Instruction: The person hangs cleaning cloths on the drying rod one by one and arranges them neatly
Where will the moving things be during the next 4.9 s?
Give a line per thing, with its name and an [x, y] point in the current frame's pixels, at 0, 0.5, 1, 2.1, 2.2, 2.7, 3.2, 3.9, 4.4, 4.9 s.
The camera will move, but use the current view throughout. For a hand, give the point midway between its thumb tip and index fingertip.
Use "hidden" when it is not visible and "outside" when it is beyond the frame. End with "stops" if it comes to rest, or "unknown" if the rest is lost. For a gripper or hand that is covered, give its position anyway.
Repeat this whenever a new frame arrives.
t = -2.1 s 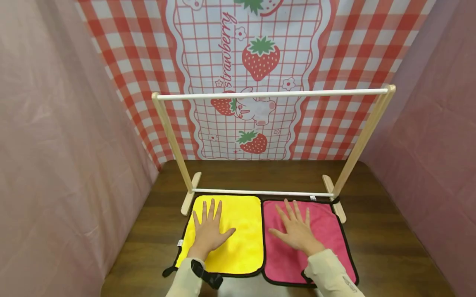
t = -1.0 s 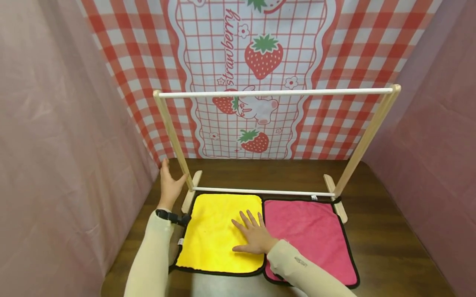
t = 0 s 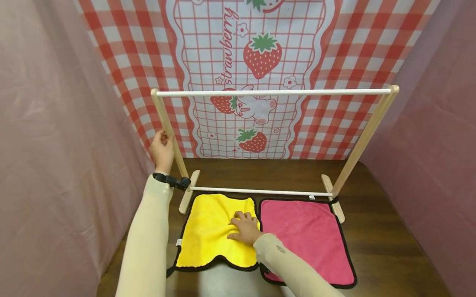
yellow cleaning cloth: [220, 231] [219, 231] [220, 229] [236, 165] [236, 159] [226, 109] [234, 64] [234, 91] [235, 93] [233, 98]
left hand: [175, 133] [175, 133] [175, 134] [175, 135] [175, 135] [175, 135] [175, 135] [169, 124] [188, 83] [199, 95]
right hand: [233, 230] [236, 228] [238, 223] [246, 161] [246, 154] [238, 103] [253, 52] [261, 88] stops

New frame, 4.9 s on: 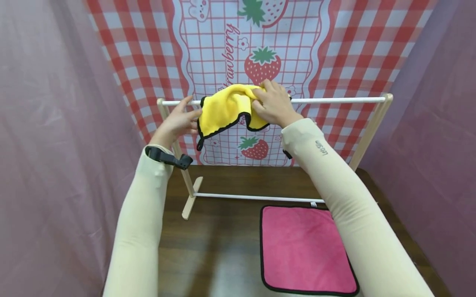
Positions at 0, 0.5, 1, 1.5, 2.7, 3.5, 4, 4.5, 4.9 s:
yellow cleaning cloth: [234, 106] [241, 111] [242, 110] [229, 95] [216, 123] stops
left hand: [202, 103] [199, 95] [198, 88] [175, 83] [173, 122] [173, 133] [180, 152] [185, 162] [186, 161]
right hand: [258, 96] [274, 81] [295, 100] [290, 78] [271, 112] [288, 136] [299, 183] [301, 223] [298, 236]

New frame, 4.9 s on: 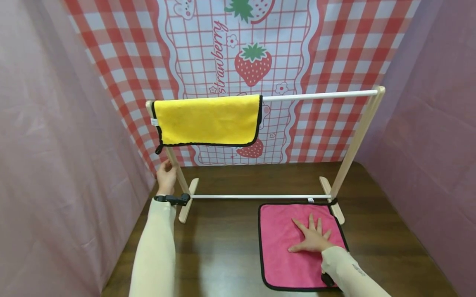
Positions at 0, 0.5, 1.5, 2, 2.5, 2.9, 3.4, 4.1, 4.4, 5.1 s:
pink cleaning cloth: [305, 245] [300, 243] [299, 241] [301, 224] [307, 183] [307, 162] [311, 131] [317, 94] [321, 94] [326, 99]
left hand: [179, 162] [179, 161] [179, 160] [179, 161] [179, 161] [178, 161] [178, 162] [182, 170] [191, 170] [261, 158]
right hand: [295, 233] [295, 235] [301, 232] [306, 216] [316, 183] [318, 164] [322, 136] [329, 94] [332, 88] [322, 90]

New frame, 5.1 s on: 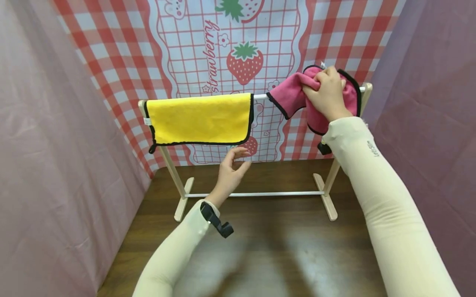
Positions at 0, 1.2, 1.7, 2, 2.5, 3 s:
pink cleaning cloth: [314, 97] [311, 106] [312, 115] [315, 115] [315, 113] [312, 111]
left hand: [253, 155] [285, 114] [284, 111] [285, 110] [283, 105] [271, 98]
right hand: [312, 87] [309, 89] [338, 75] [374, 88] [355, 120] [363, 99]

